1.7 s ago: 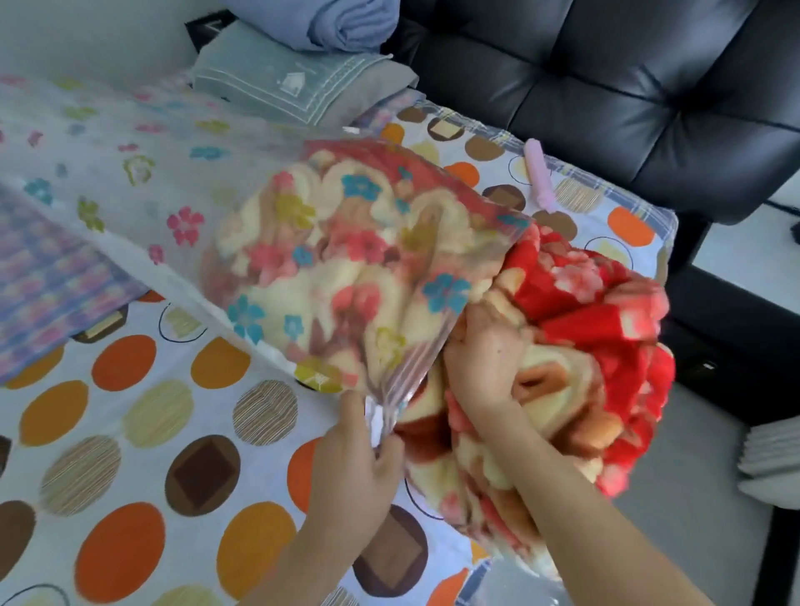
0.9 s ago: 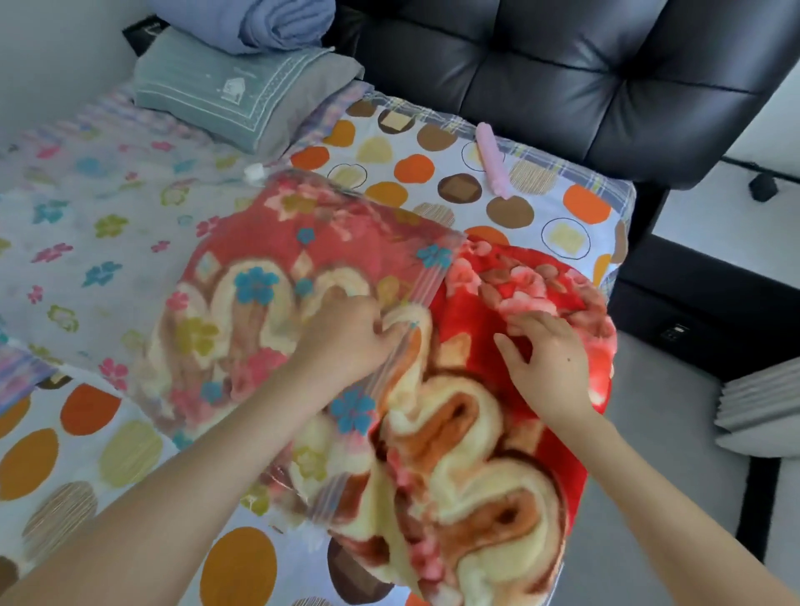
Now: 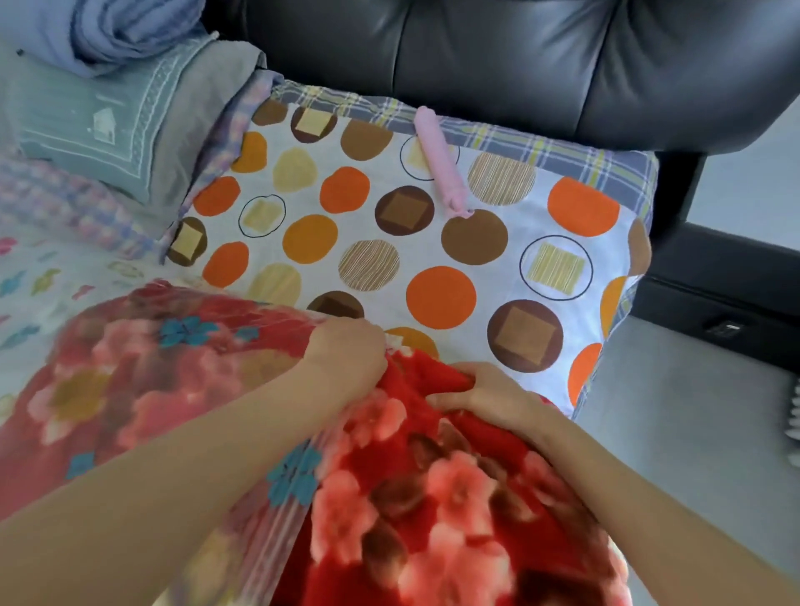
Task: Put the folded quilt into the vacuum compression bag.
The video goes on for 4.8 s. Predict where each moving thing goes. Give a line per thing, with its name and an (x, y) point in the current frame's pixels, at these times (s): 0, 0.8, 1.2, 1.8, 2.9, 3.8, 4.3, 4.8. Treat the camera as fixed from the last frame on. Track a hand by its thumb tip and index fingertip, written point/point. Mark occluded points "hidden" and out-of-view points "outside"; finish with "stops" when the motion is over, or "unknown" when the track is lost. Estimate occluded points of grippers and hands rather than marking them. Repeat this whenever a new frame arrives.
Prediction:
red and cream floral quilt: (338, 481) (333, 483) (298, 556) outside outside outside outside outside
flower-print vacuum compression bag: (138, 400) (159, 401) (8, 515) outside hidden hidden outside outside
left hand: (370, 341)/(366, 343) (427, 380)/(427, 371) (293, 529)/(277, 531) outside outside unknown
right hand: (424, 401)/(426, 386) (438, 390)/(463, 423) (473, 408)/(475, 409) outside outside unknown

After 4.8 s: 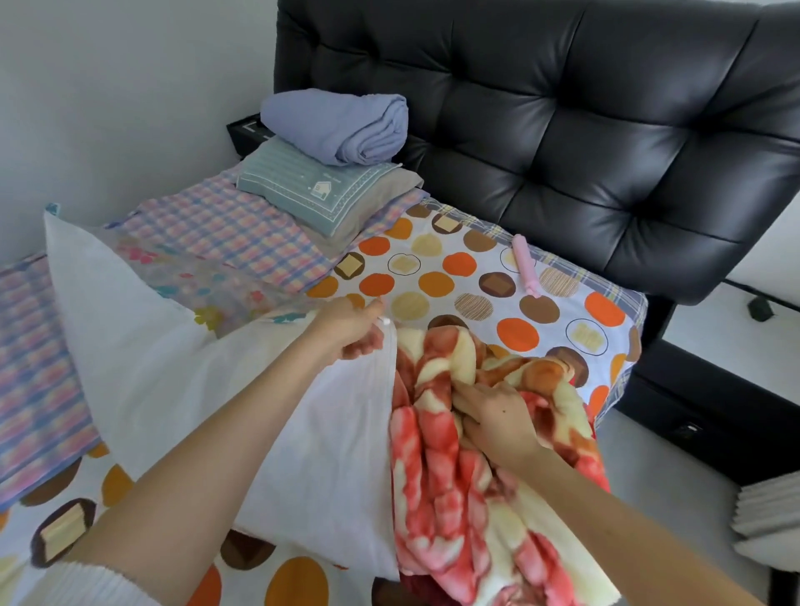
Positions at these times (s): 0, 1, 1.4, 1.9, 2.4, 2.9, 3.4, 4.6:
red and cream floral quilt: (456, 462) (496, 511) (507, 509) (503, 502) (507, 513) (495, 519) (510, 496) (496, 438)
flower-print vacuum compression bag: (231, 387) (268, 406) (295, 418) (302, 422) (304, 427) (288, 428) (277, 417) (222, 536)
left hand: (384, 293)/(382, 333) (458, 381)/(449, 376) (461, 375)/(448, 369) (465, 380)/(449, 369) (489, 448)/(480, 370) (447, 410)/(434, 399) (397, 349)/(423, 343) (187, 333)/(183, 361)
right hand: (472, 417)/(454, 404) (492, 450)/(495, 422) (456, 601)/outside (446, 568)/(400, 587) (570, 571)/(687, 557) (533, 510)/(582, 471) (545, 450)/(559, 410) (247, 248)/(213, 209)

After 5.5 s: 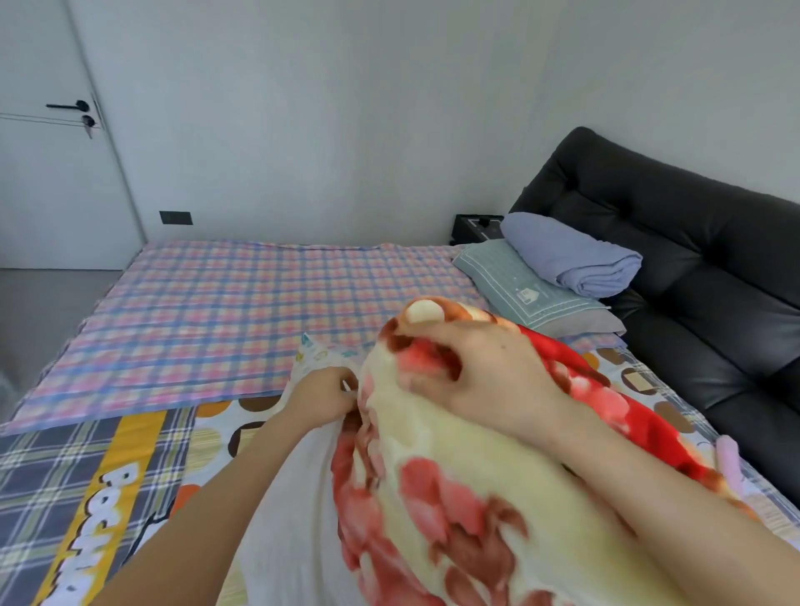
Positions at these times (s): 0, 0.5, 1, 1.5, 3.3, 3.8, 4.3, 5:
red and cream floral quilt: (500, 481) (515, 471) (518, 467) (506, 490) (488, 512) (499, 509) (563, 468) (530, 544)
flower-print vacuum compression bag: (306, 487) (343, 441) (369, 410) (381, 389) (421, 396) (419, 391) (422, 401) (447, 412)
left hand: (356, 392)/(358, 391) (378, 424)/(380, 422) (402, 406)/(404, 419) (390, 398)/(391, 406) (422, 465)/(397, 471) (393, 430)/(362, 426) (470, 441)/(473, 444) (501, 466)/(486, 475)
right hand: (395, 376)/(397, 316) (443, 375)/(447, 407) (403, 446)/(383, 450) (494, 424)/(510, 425) (552, 481)/(571, 489) unknown

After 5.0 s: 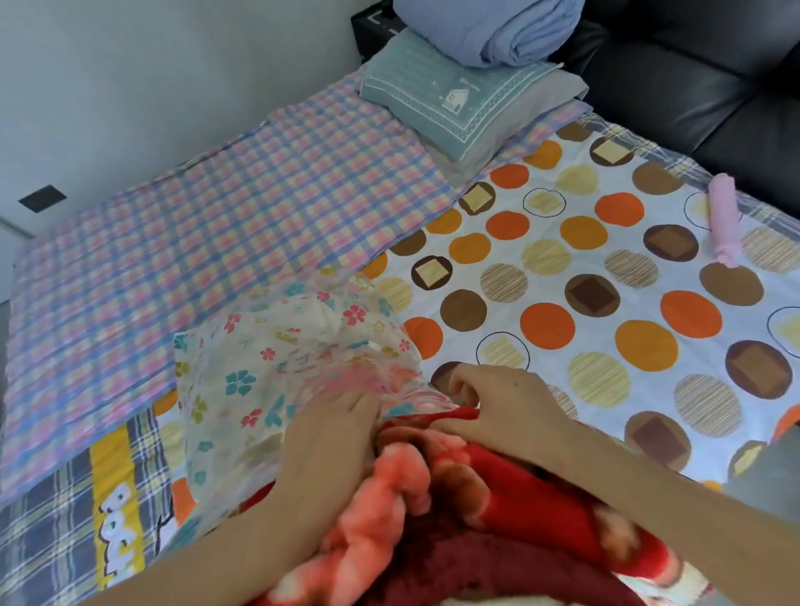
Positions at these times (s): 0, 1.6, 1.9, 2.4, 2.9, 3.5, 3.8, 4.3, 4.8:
red and cream floral quilt: (438, 506) (398, 492) (386, 505) (382, 477) (411, 480) (401, 544) (386, 558) outside outside
flower-print vacuum compression bag: (294, 387) (375, 338) (354, 349) (348, 345) (392, 334) (398, 372) (408, 386) (407, 397) (392, 464)
left hand: (379, 429)/(367, 445) (277, 542)/(291, 547) (282, 512)/(284, 524) (375, 516)/(372, 444) (410, 447)/(393, 450) (407, 547)/(394, 551) (392, 484)/(361, 488) (366, 542)/(368, 566) outside
right hand: (426, 417)/(454, 394) (213, 527)/(232, 511) (326, 487)/(346, 482) (452, 415)/(455, 398) (514, 433)/(537, 443) (557, 530)/(555, 540) (467, 562)/(477, 545) (525, 598)/(537, 581) outside

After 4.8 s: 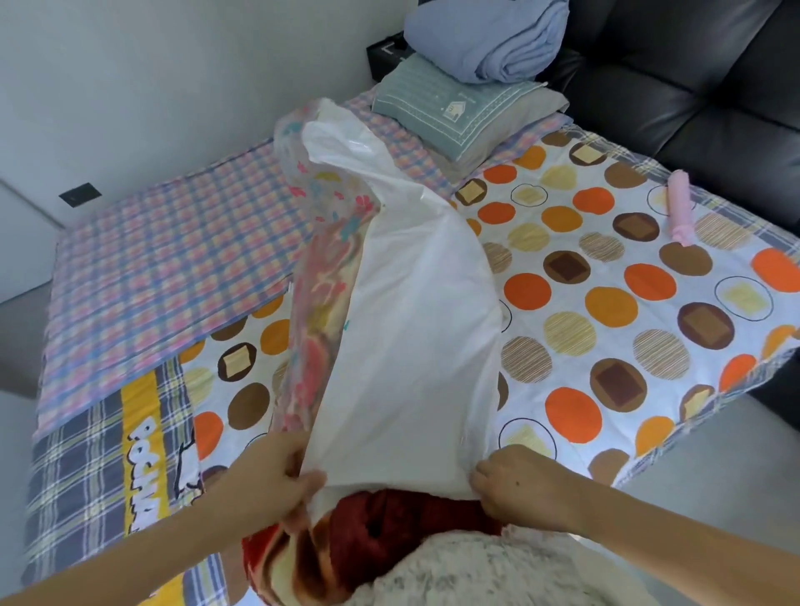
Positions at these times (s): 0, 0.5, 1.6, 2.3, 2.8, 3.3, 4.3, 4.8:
red and cream floral quilt: (356, 500) (365, 530) (438, 441) (480, 362) (470, 224) (475, 301) (432, 247) (412, 246)
flower-print vacuum compression bag: (388, 319) (402, 352) (422, 318) (448, 234) (364, 30) (492, 168) (418, 160) (311, 181)
left hand: (322, 469)/(326, 471) (323, 480)/(328, 470) (367, 511)/(351, 428) (403, 342)/(389, 336) (356, 96)/(326, 91) (386, 219)/(384, 226) (402, 178)/(406, 187) unknown
right hand: (493, 489)/(505, 494) (525, 543)/(553, 545) (537, 437)/(529, 439) (591, 257)/(588, 253) (716, 88)/(711, 85) (642, 246)/(663, 251) (414, 152)/(417, 146) (342, 146)/(338, 145)

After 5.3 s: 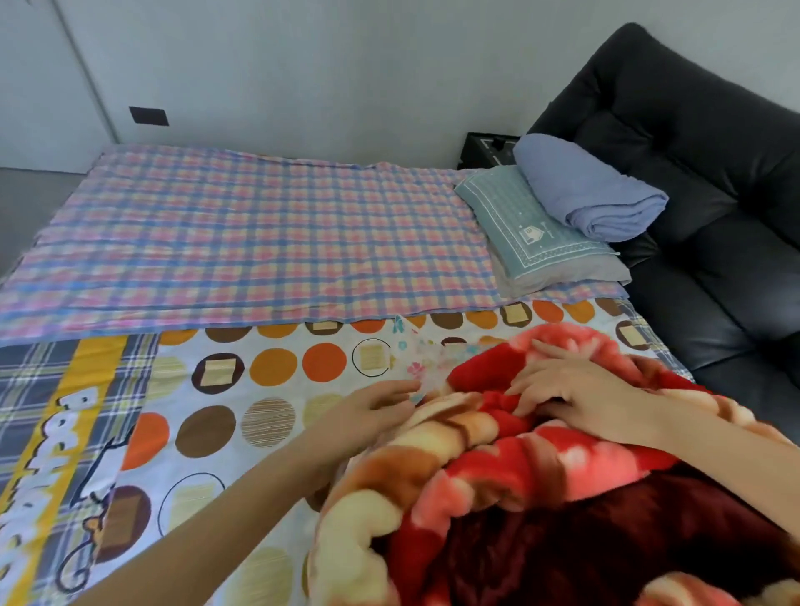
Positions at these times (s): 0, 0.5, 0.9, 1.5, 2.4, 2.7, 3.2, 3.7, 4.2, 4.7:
red and cream floral quilt: (550, 481) (597, 520) (598, 516) (646, 466) (737, 407) outside (753, 457) (576, 530) (536, 530) (630, 505)
flower-print vacuum compression bag: (425, 362) (402, 464) (410, 478) (482, 472) (556, 445) (665, 402) (546, 520) outside outside outside
left hand: (420, 400)/(431, 382) (471, 501)/(457, 448) (443, 521)/(449, 488) (516, 407)/(505, 412) (588, 269)/(566, 279) (786, 106)/(753, 126) (567, 247)/(541, 268) (452, 390)/(426, 415) (385, 413)/(355, 442) (389, 164)/(355, 203)
right hand: (540, 414)/(511, 420) (497, 465)/(463, 414) (572, 516)/(516, 491) (581, 435)/(561, 386) (746, 423)/(738, 458) outside (754, 479)/(760, 497) outside outside outside

